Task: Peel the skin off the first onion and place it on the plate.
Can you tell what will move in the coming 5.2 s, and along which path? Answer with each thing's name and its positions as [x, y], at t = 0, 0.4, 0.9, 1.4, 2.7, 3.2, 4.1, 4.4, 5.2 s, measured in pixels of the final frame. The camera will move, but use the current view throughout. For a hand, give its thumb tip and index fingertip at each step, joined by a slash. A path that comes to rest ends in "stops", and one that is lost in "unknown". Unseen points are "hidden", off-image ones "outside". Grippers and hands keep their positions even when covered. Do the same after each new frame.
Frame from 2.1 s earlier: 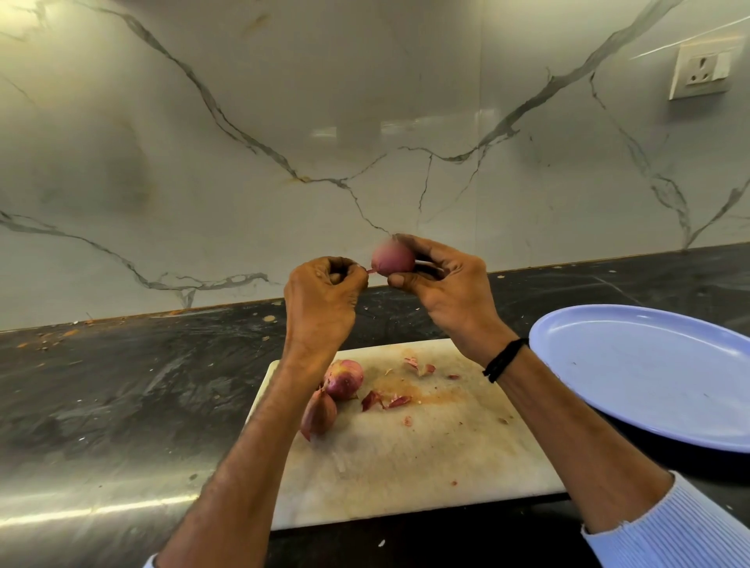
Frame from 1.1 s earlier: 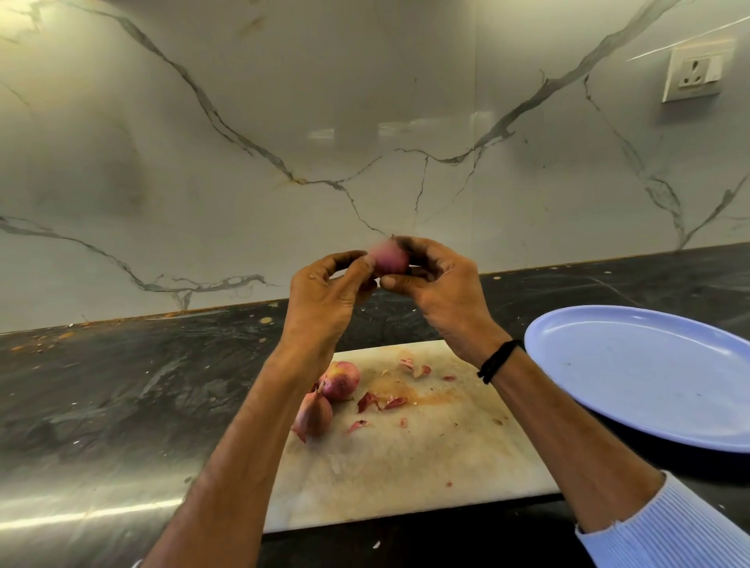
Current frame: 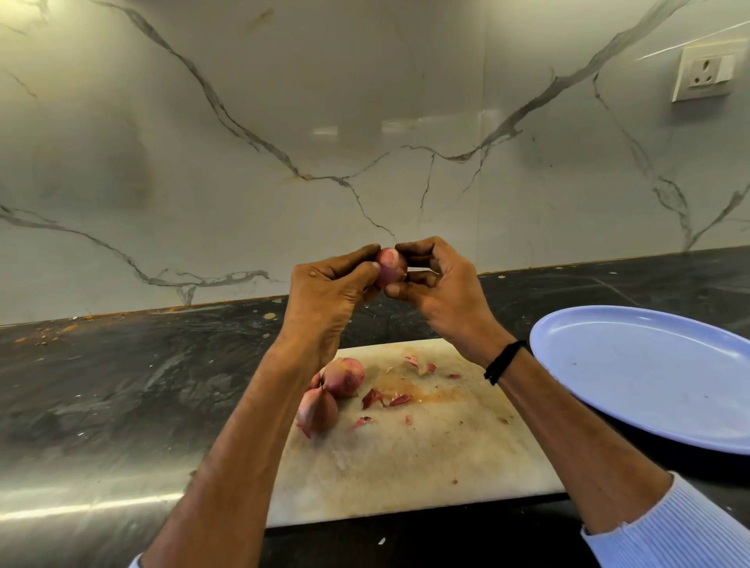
small red onion: [390, 267] [389, 269] [397, 258] [397, 263] [390, 268] [394, 260] [380, 271] [391, 260] [397, 251]
left hand: [373, 266]/[375, 249] [370, 269]/[372, 251] [374, 262]/[374, 251] [378, 267]/[373, 256] [375, 264]/[372, 261] [365, 257]/[364, 265] [352, 258]/[353, 252] [348, 261]/[353, 255] [391, 262]/[381, 226]
right hand: [385, 293]/[398, 252] [388, 296]/[398, 257] [389, 283]/[410, 249] [384, 289]/[397, 242] [386, 296]/[389, 248] [390, 287]/[390, 243] [376, 299]/[375, 252] [393, 285]/[384, 247] [419, 248]/[401, 240]

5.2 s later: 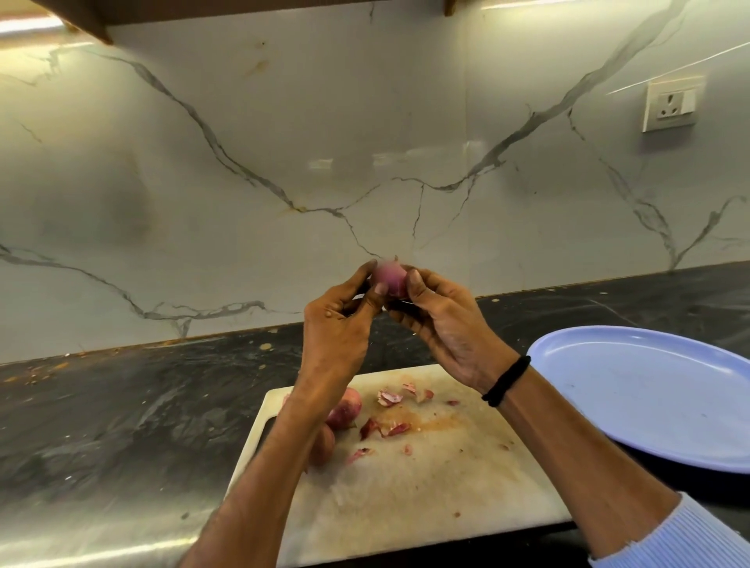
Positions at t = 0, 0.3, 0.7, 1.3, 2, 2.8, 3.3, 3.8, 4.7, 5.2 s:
small red onion: [390, 279] [390, 280] [395, 290] [407, 292] [397, 288] [388, 291] [391, 293] [382, 290] [394, 291] [395, 288]
left hand: [384, 290]/[373, 256] [388, 293]/[375, 262] [390, 300]/[382, 273] [401, 302]/[389, 278] [385, 298]/[372, 280] [370, 291]/[361, 277] [375, 296]/[367, 287] [369, 297]/[362, 288] [384, 295]/[374, 282] [388, 293]/[377, 278]
right hand: [411, 276]/[394, 268] [406, 278]/[392, 266] [410, 284]/[398, 276] [429, 278]/[412, 280] [411, 277]/[396, 270] [397, 288]/[391, 278] [392, 295]/[391, 278] [392, 291]/[385, 279] [402, 284]/[397, 284] [406, 279]/[399, 280]

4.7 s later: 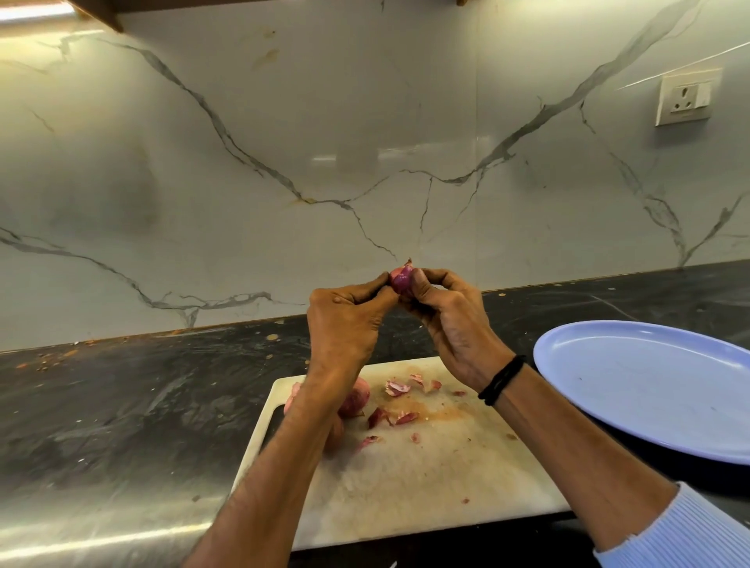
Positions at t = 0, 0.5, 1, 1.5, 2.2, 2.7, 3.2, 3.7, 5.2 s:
right hand: [413, 274]/[407, 274] [417, 269]/[409, 270] [413, 276]/[408, 275] [413, 276]/[413, 270] [411, 276]/[411, 269] [413, 274]/[410, 270] [410, 277]/[408, 272] [407, 283]/[403, 272] [396, 307]/[394, 269]

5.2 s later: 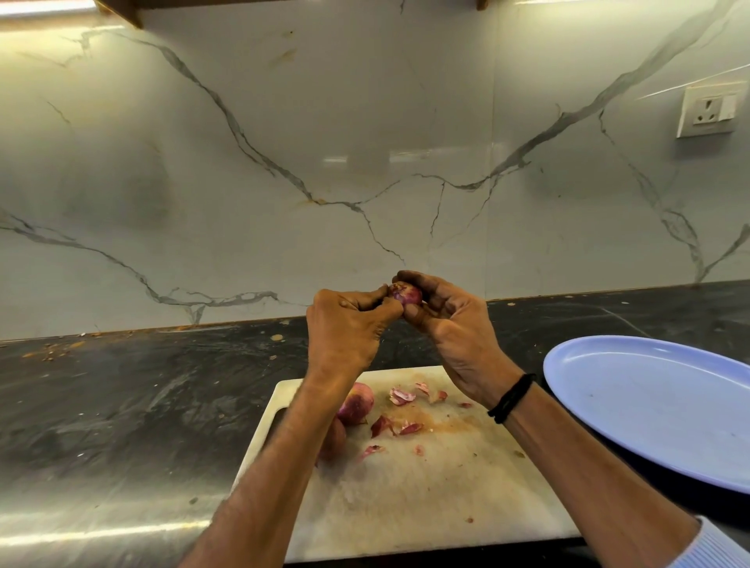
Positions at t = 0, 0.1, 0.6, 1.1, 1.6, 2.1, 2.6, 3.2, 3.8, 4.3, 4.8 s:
small red onion: [405, 296] [404, 297] [402, 294] [410, 297] [404, 299] [402, 291] [414, 285] [414, 281] [429, 278] [420, 282] [421, 283]
left hand: [399, 297]/[389, 289] [403, 298]/[390, 286] [381, 287]/[377, 277] [397, 294]/[393, 280] [397, 296]/[393, 285] [389, 298]/[383, 284] [395, 300]/[389, 295] [391, 298]/[395, 272] [377, 294]/[376, 277] [375, 285]/[389, 299] [407, 284]/[400, 273]
right hand: [405, 314]/[404, 276] [404, 313]/[403, 276] [405, 308]/[404, 272] [406, 310]/[403, 275] [401, 318]/[398, 281] [411, 303]/[407, 272] [425, 287]/[417, 269] [432, 276]/[413, 274] [435, 282]/[421, 272] [423, 293]/[415, 266] [421, 296]/[414, 268]

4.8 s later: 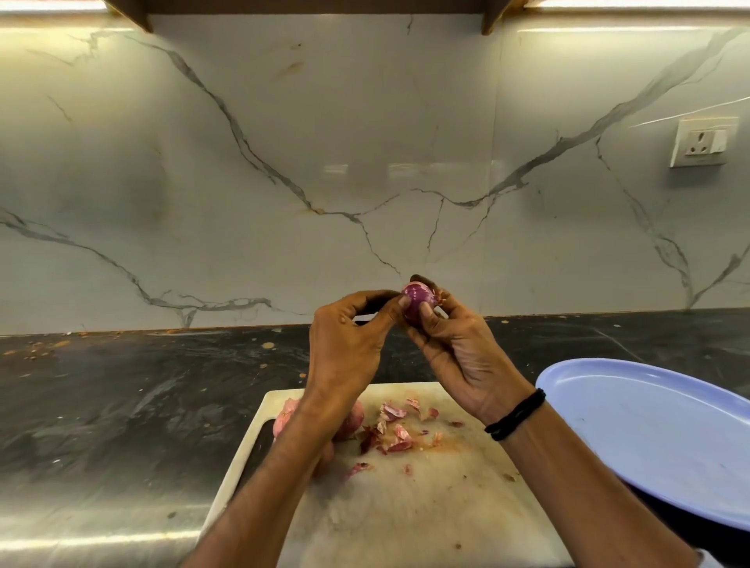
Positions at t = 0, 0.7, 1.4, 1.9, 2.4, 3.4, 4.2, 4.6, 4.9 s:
small red onion: [417, 300] [408, 303] [405, 306] [408, 311] [407, 311] [399, 319] [400, 315] [400, 311] [401, 302]
left hand: [403, 300]/[396, 289] [368, 305]/[372, 307] [395, 303]/[391, 278] [396, 313]/[390, 298] [390, 312]/[387, 299] [400, 318]/[384, 308] [362, 302]/[367, 302] [376, 302]/[387, 282] [398, 309]/[405, 280]
right hand: [417, 313]/[410, 284] [412, 316]/[400, 288] [416, 319]/[410, 285] [404, 326]/[403, 290] [405, 324]/[403, 289] [395, 335]/[393, 300] [404, 321]/[403, 293] [411, 307]/[404, 293] [424, 297]/[415, 287]

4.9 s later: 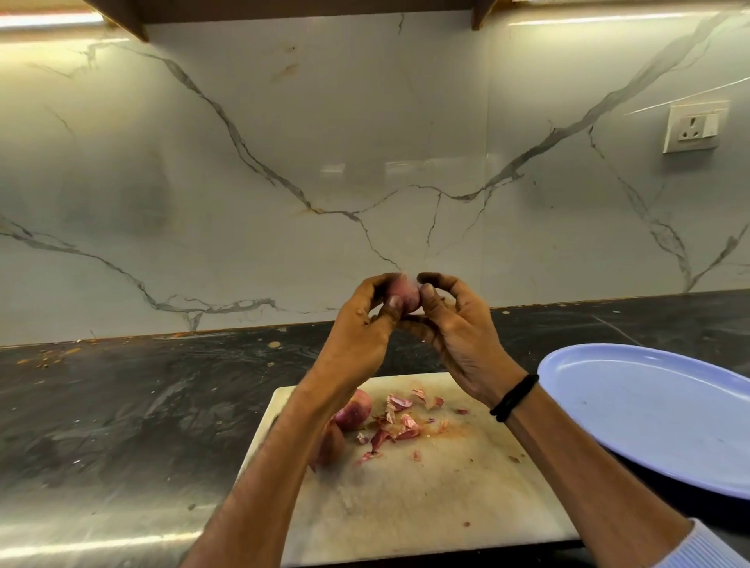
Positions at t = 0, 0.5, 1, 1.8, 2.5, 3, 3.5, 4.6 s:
left hand: [401, 301]/[407, 273] [389, 309]/[391, 271] [391, 312]/[391, 271] [393, 313]/[394, 275] [392, 315]/[394, 276] [394, 311]/[391, 274] [391, 293]/[383, 268] [399, 301]/[389, 263]
right hand: [426, 288]/[416, 279] [408, 303]/[415, 285] [418, 301]/[421, 289] [421, 300]/[421, 291] [419, 299]/[421, 289] [417, 305]/[416, 290] [430, 295]/[430, 264] [414, 300]/[417, 281]

